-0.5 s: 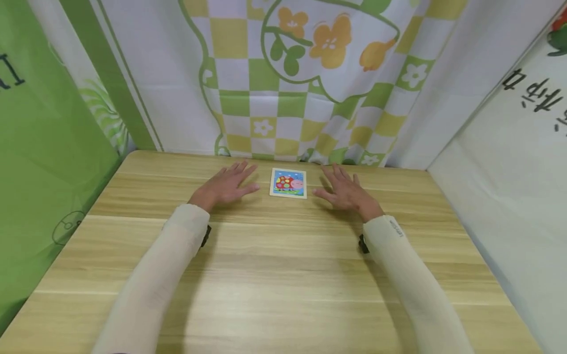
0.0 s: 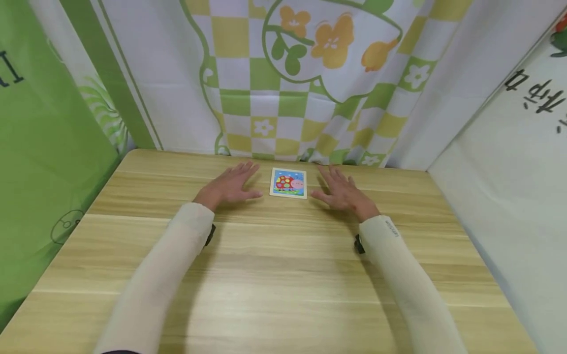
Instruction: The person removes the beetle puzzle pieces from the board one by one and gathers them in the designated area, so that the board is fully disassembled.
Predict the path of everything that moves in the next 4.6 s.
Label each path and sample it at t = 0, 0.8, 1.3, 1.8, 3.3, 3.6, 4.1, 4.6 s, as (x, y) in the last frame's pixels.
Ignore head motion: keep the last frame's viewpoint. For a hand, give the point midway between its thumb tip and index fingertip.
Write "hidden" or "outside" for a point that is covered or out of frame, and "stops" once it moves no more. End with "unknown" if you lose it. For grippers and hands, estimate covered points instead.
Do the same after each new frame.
square wooden beetle puzzle board: (288, 183) (289, 182) (288, 183) (287, 188) (283, 213) stops
blue corner puzzle piece with yellow tab: (279, 175) (280, 176) (280, 176) (278, 180) (272, 204) stops
blue edge puzzle piece with red patch: (289, 176) (289, 176) (290, 175) (288, 181) (283, 204) stops
blue sky corner puzzle piece: (299, 177) (299, 177) (299, 177) (298, 182) (293, 205) stops
red, yellow and blue puzzle piece: (279, 183) (279, 182) (279, 182) (277, 188) (272, 213) stops
left hand: (264, 179) (276, 182) (277, 184) (274, 189) (273, 214) (287, 222) (292, 225) (291, 226)
right hand: (319, 178) (310, 183) (308, 184) (307, 190) (303, 206) (298, 201) (288, 195) (280, 198)

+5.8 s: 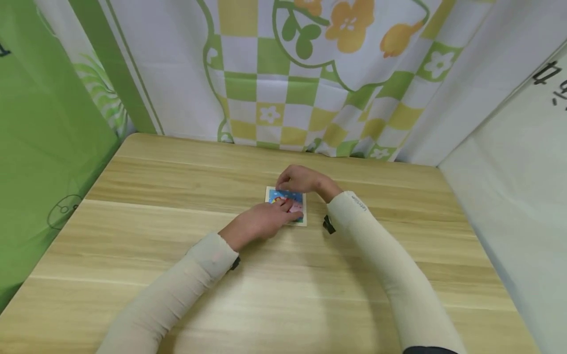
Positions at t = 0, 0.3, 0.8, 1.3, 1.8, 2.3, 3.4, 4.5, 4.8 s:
blue corner puzzle piece with yellow tab: (275, 196) (275, 196) (275, 196) (275, 196) (275, 196) (275, 196) (275, 194) (275, 191) (286, 185)
right hand: (282, 189) (281, 188) (281, 188) (280, 188) (280, 188) (280, 189) (280, 189) (282, 184) (293, 179)

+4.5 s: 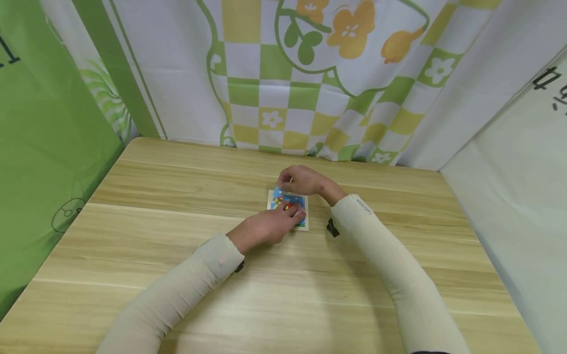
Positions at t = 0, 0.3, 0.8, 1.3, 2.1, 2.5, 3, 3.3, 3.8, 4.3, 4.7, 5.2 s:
blue corner puzzle piece with yellow tab: (277, 195) (288, 189) (319, 189) (331, 193) stops
right hand: (284, 188) (295, 183) (324, 183) (335, 186) (334, 189) (333, 189) (320, 187) (307, 191) (297, 195) (289, 196) stops

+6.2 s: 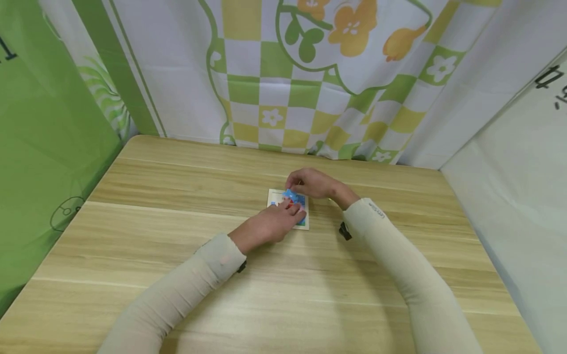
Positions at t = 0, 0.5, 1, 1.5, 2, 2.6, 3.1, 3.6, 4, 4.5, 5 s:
blue edge puzzle piece with red patch: (291, 195) (311, 190) (339, 193) (355, 197) stops
right hand: (293, 189) (313, 182) (342, 184) (357, 189) (355, 191) (348, 183) (315, 191) (303, 198) (302, 200) (302, 200) (302, 192)

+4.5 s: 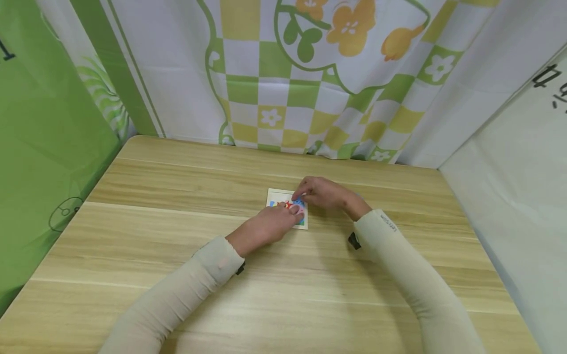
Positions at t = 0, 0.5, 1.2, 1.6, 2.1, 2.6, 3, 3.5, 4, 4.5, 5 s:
blue sky corner puzzle piece: (299, 202) (300, 199) (308, 196) (335, 194) (371, 200) stops
right hand: (301, 199) (302, 192) (311, 189) (338, 185) (372, 190) (371, 192) (371, 193) (358, 188) (321, 189) (294, 194) (284, 197)

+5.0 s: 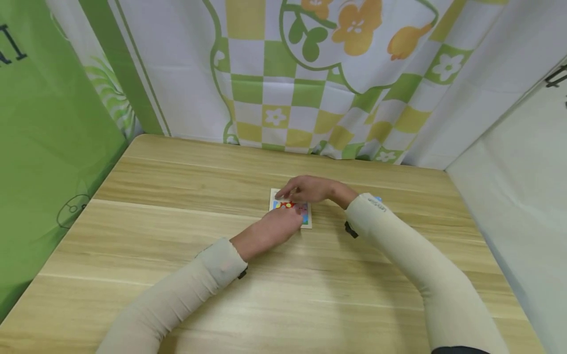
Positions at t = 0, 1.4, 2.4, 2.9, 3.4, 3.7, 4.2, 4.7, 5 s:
red, yellow and blue puzzle piece: (278, 205) (280, 205) (297, 198) (326, 205) (334, 210) stops
right hand: (287, 197) (283, 199) (300, 191) (329, 197) (337, 203) (336, 204) (337, 203) (321, 198) (306, 199)

